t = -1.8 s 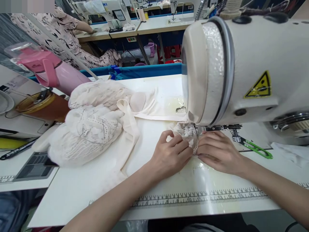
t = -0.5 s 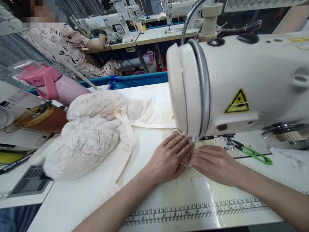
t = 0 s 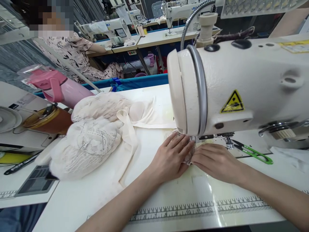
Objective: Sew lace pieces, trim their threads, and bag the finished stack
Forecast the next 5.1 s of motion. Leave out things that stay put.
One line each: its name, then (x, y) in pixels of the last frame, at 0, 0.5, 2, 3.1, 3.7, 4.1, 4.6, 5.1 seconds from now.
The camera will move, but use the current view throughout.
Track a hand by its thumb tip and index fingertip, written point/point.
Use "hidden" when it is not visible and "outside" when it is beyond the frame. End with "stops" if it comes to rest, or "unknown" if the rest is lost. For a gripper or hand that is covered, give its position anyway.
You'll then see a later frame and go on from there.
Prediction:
cream lace piece: (190, 150) (191, 150) (189, 146) (168, 192) (173, 180) (172, 178) (159, 190) (158, 191)
green thread snips: (254, 153) (254, 153) (254, 153) (254, 153) (236, 146) (236, 149) (209, 156) (191, 151)
left hand: (189, 159)/(194, 143) (189, 158)/(194, 141) (190, 160)/(193, 141) (186, 154)/(185, 152) (186, 146)/(188, 143) (182, 142)/(184, 147) (183, 160)/(181, 161) (184, 167)/(181, 168)
right hand: (197, 159)/(195, 164) (200, 156)/(196, 158) (199, 153)/(196, 154) outside/(170, 230) (261, 159)/(241, 147) (253, 158)/(236, 147) (225, 163)/(207, 152) (209, 160)/(191, 150)

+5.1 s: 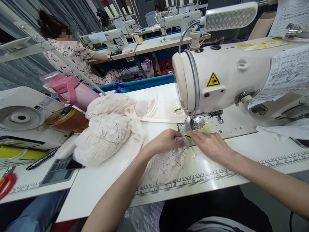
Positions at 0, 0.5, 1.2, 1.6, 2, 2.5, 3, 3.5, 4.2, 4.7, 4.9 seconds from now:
cream lace piece: (167, 164) (179, 179) outside outside (209, 225) (206, 228) outside (210, 228) (208, 229) stops
green thread snips: (191, 136) (206, 149) (251, 198) (259, 212) outside outside outside (242, 227) (245, 230) (239, 231) outside
left hand: (186, 144)/(183, 146) (199, 162)/(197, 155) outside outside (208, 217)/(214, 218) (202, 218)/(209, 222) (205, 227)/(213, 225) (206, 228)/(212, 222) (205, 228)/(210, 230) outside outside
right hand: (206, 139)/(191, 134) (197, 156)/(195, 157) (233, 207)/(235, 209) (238, 227)/(246, 227) outside outside outside outside outside outside outside

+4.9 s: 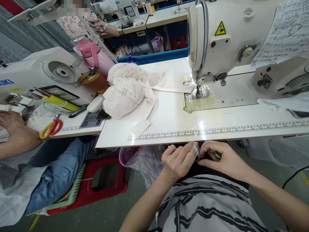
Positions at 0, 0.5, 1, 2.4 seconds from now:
right hand: (198, 161)/(201, 159) (200, 156)/(203, 162) (203, 155)/(202, 156) (200, 159)/(203, 153)

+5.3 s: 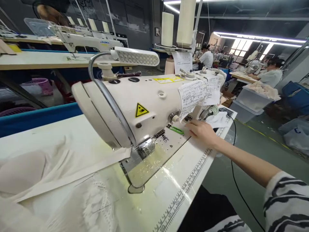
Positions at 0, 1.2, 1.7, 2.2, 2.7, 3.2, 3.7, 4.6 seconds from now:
white cloth scrap: (218, 120) (211, 133) (214, 138) (206, 152) (211, 143) (208, 142) (211, 137) (201, 139)
silver bobbin: hidden hidden hidden outside (186, 153) (188, 154) stops
dark metal bobbin case: hidden hidden hidden outside (186, 153) (177, 152) (175, 152) (174, 151)
right hand: (190, 130)/(185, 127) (209, 148)/(201, 143) (198, 138)/(198, 139) (179, 143)/(177, 145) (204, 152)/(197, 152) (212, 152)/(204, 147) (196, 146)/(191, 145) (191, 152)/(189, 153)

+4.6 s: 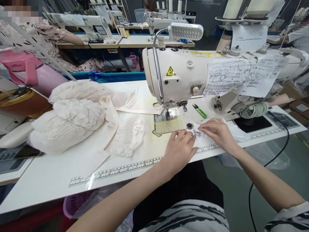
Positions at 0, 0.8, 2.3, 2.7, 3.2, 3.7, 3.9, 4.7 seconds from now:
silver bobbin: (198, 132) hidden hidden (197, 128) (197, 126) (195, 126) (196, 121) (198, 128)
left hand: (197, 145)/(195, 136) (198, 148)/(195, 138) (196, 151)/(197, 151) (200, 148)/(199, 138) (202, 147)/(202, 137) (200, 148)/(200, 137) (201, 147)/(200, 137) (227, 99)/(240, 89)
right hand: (200, 129)/(198, 129) (202, 140)/(192, 131) (298, 152)/(282, 149) (205, 131)/(202, 132) (201, 126)/(197, 125) (197, 126)/(197, 124) (196, 124)/(197, 122) (195, 132)/(195, 128)

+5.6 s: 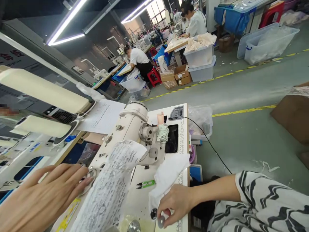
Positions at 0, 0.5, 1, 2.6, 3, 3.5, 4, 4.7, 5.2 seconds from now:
silver bobbin: (161, 221) (162, 215) (163, 207) hidden hidden hidden hidden hidden hidden
right hand: outside/(159, 220) (168, 219)/(161, 218) (165, 219)/(161, 209) unknown

